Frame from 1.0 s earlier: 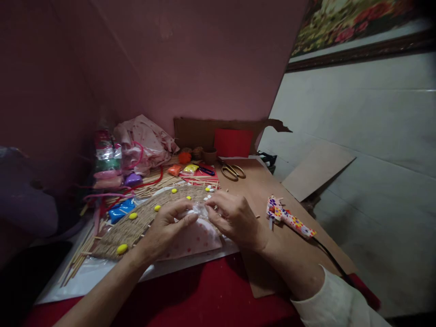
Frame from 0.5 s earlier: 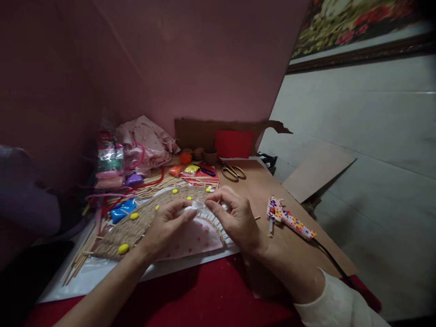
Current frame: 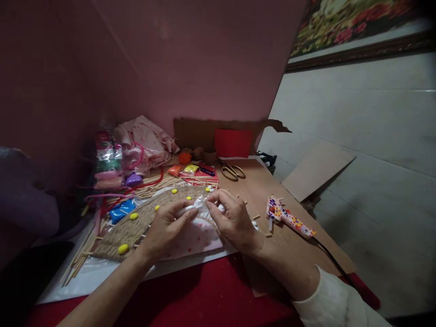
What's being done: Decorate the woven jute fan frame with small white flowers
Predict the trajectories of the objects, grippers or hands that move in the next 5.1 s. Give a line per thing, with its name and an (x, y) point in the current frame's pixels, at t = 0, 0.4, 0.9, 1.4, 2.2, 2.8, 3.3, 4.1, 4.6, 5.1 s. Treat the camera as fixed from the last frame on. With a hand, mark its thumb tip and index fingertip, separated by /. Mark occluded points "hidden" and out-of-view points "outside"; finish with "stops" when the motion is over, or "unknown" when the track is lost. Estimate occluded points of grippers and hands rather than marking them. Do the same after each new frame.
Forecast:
small plastic bag of white clay: (201, 209) (199, 207) (200, 207) (198, 206) (199, 215) (201, 223) (201, 228) stops
left hand: (197, 210)/(200, 209) (195, 210)/(197, 204) (198, 210)/(200, 207) (196, 208)/(196, 207) (197, 210)/(194, 213) (199, 218)/(203, 214) (200, 221)/(205, 219) (200, 218)/(202, 212) (201, 219)/(202, 215) (200, 218)/(201, 216)
right hand: (209, 204)/(206, 205) (203, 205)/(202, 206) (206, 202)/(208, 205) (207, 200)/(207, 201) (205, 206)/(206, 210) (206, 211)/(201, 207) (205, 215)/(203, 213) (211, 216)/(200, 210) (210, 217)/(202, 216) (209, 218)/(201, 217)

